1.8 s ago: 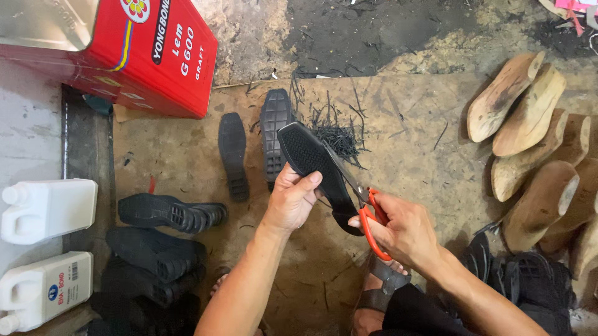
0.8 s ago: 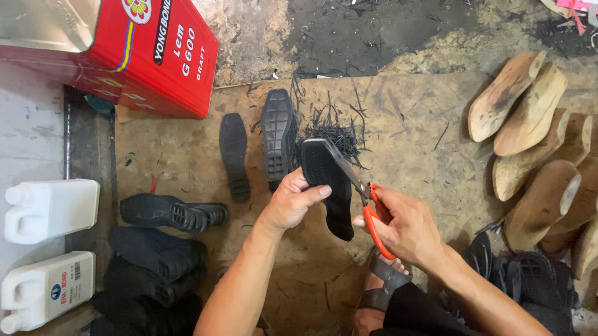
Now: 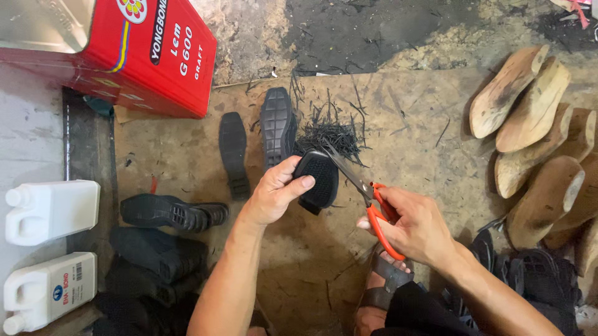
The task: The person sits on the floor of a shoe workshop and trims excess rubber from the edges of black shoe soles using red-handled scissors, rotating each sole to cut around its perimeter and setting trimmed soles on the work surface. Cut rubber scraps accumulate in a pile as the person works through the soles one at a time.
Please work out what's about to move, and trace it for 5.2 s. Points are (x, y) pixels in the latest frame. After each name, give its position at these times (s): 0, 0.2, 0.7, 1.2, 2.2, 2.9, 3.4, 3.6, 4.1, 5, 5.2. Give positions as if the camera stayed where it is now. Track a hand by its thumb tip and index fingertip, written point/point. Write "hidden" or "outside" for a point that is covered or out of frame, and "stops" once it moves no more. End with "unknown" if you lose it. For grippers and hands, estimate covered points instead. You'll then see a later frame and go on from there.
red-handled scissors: (367, 191) (368, 196) (372, 205) (374, 207) (386, 186) (374, 190) (366, 193) (368, 199) (370, 200) (363, 203) (364, 204)
black rubber shoe sole: (318, 182) (314, 186) (308, 189) (308, 190) (359, 203) (271, 136) (278, 141) (275, 139) (284, 142) (294, 153) (294, 152)
left hand: (310, 181)/(317, 170) (309, 184)/(316, 174) (302, 190)/(311, 182) (302, 191)/(312, 182) (349, 205)/(359, 178) (289, 157)/(288, 135) (292, 163)/(289, 137) (288, 162)/(285, 135) (298, 178)/(294, 142) (302, 172)/(297, 139) (302, 172)/(297, 138)
right hand: (362, 224)/(382, 206) (363, 229)/(379, 205) (371, 238)/(392, 223) (378, 239)/(388, 218) (373, 210)/(374, 198) (367, 218)/(373, 198) (358, 227)/(389, 214) (363, 230)/(385, 217) (366, 231)/(387, 221) (358, 236)/(372, 212) (359, 235)/(379, 220)

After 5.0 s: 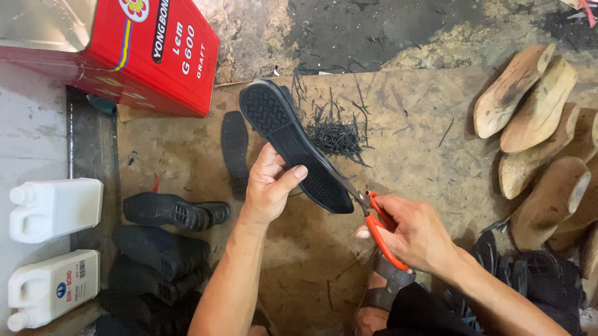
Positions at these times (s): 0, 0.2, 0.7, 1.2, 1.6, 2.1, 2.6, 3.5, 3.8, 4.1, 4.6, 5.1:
black rubber shoe sole: (295, 151) (295, 151) (287, 151) (307, 166) (315, 170) (324, 178) (328, 179) (308, 181) (318, 187) (339, 194) (314, 179) (312, 181)
left hand: (303, 171)/(298, 137) (303, 171)/(298, 136) (288, 161)/(284, 143) (307, 170)/(306, 155) (318, 176)/(318, 158) (325, 176)/(326, 157) (325, 178)/(327, 158) (284, 156)/(291, 139) (299, 164)/(307, 147) (323, 177)/(328, 159) (309, 181)/(315, 160) (308, 185)/(316, 159)
right hand: (359, 235)/(373, 211) (360, 235)/(380, 220) (362, 233)/(370, 223) (360, 237)/(366, 223) (358, 234)/(359, 217) (358, 230)/(359, 206) (366, 223)/(362, 216) (355, 236)/(368, 220) (353, 231)/(362, 211) (352, 219)/(368, 197) (364, 229)/(385, 216) (363, 230)/(379, 201)

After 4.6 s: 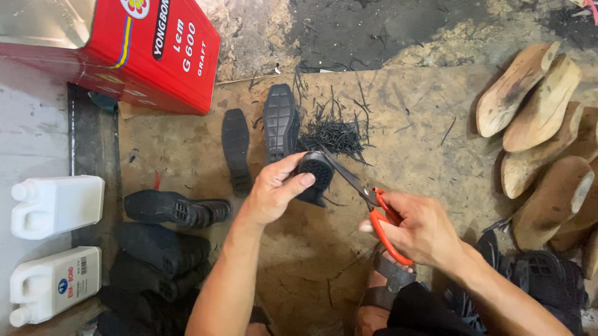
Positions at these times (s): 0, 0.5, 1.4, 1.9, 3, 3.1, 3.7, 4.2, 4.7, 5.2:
red-handled scissors: (368, 195) (368, 194) (375, 205) (386, 189) (369, 188) (370, 188) (378, 185) (373, 189) (371, 191) (367, 191)
black rubber shoe sole: (315, 177) (307, 179) (315, 185) (293, 168) (310, 211) (308, 209) (221, 125) (232, 159) (231, 155) (232, 161)
left hand: (310, 179)/(317, 159) (309, 183)/(317, 158) (305, 200)/(316, 174) (309, 206)/(307, 152) (290, 158)/(325, 142) (290, 158)/(326, 142) (216, 140)/(183, 130) (263, 181)/(240, 163) (254, 180)/(236, 163) (286, 157)/(263, 144)
right hand: (365, 228)/(386, 215) (364, 229)/(381, 201) (383, 232)/(400, 215) (384, 219)/(409, 209) (365, 216)/(385, 194) (366, 215)/(387, 194) (369, 211)/(394, 196) (368, 216)/(388, 196) (366, 216)/(383, 190) (365, 214)/(384, 201)

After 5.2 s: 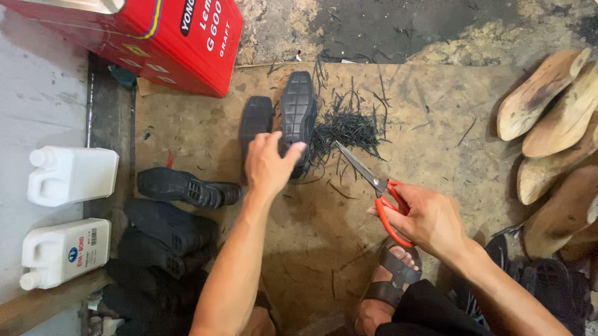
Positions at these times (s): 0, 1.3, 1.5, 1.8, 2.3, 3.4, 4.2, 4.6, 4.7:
red-handled scissors: (379, 186) (377, 189) (375, 193) (377, 194) (376, 198) (373, 203) (374, 202) (369, 206) (368, 204)
black rubber shoe sole: (297, 118) (291, 121) (294, 124) (294, 125) (287, 122) (311, 143) stops
left hand: (299, 147)/(277, 132) (308, 152)/(297, 115) (306, 154)/(297, 114) (308, 156)/(300, 116) (299, 158)/(294, 115) (322, 167)/(319, 142) (324, 167)/(322, 142) (315, 160)/(315, 138) (318, 164)/(320, 141)
right hand: (375, 209)/(395, 197) (370, 219)/(391, 202) (368, 224)/(388, 205) (370, 225)/(392, 209) (371, 232)/(385, 203) (366, 231)/(379, 213) (366, 226)/(377, 214) (366, 233)/(371, 220) (365, 232)/(369, 215)

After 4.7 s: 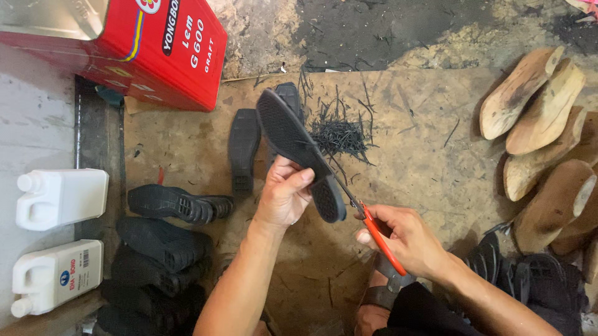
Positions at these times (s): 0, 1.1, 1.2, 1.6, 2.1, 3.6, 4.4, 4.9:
red-handled scissors: (360, 209) (363, 200) (364, 198) (365, 199) (365, 196) (364, 200) (366, 199) (371, 196)
black rubber shoe sole: (300, 153) (313, 164) (316, 165) (322, 171) (326, 174) (324, 176) (326, 175) (332, 182)
left hand: (307, 173)/(307, 150) (311, 171)/(304, 145) (317, 173)/(312, 151) (324, 179)/(321, 155) (327, 181)/(325, 158) (322, 183)/(322, 160) (323, 183)/(322, 161) (330, 192)/(334, 174)
right hand: (358, 237)/(361, 220) (357, 227)/(372, 200) (356, 228)/(372, 203) (357, 226)/(372, 210) (356, 228)/(381, 209) (356, 231)/(370, 209) (358, 229)/(378, 209) (363, 227)/(386, 210)

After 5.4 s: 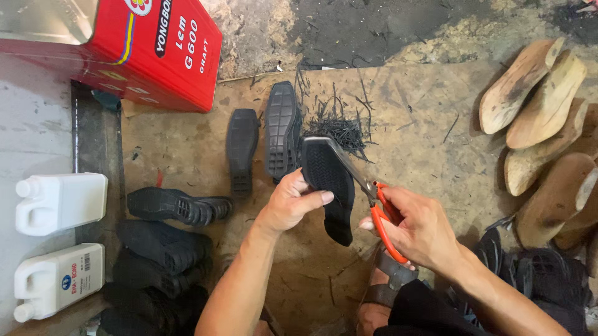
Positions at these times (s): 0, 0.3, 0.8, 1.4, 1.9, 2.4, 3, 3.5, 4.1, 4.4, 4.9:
red-handled scissors: (371, 193) (373, 191) (373, 192) (376, 203) (375, 206) (374, 206) (391, 185) (401, 183) (371, 187) (371, 192) (373, 204)
black rubber shoe sole: (333, 187) (329, 180) (306, 164) (310, 185) (310, 194) (311, 194) (363, 217) (338, 176) (296, 157) (289, 154) (286, 155)
left hand: (329, 197)/(335, 181) (324, 188)/(330, 168) (292, 160)/(294, 141) (302, 189)/(311, 176) (302, 197)/(311, 187) (304, 198)/(312, 190) (358, 221)/(366, 199) (344, 196)/(355, 177) (306, 171)/(311, 155) (306, 172)/(310, 155) (299, 176)/(302, 155)
right hand: (366, 225)/(383, 206) (367, 221)/(381, 210) (367, 218)/(379, 205) (375, 236)/(389, 219) (379, 241)/(394, 221) (375, 242)/(398, 222) (378, 218)/(382, 211) (381, 214)/(383, 194) (360, 221)/(387, 202) (362, 225)/(389, 206) (368, 234)/(387, 223)

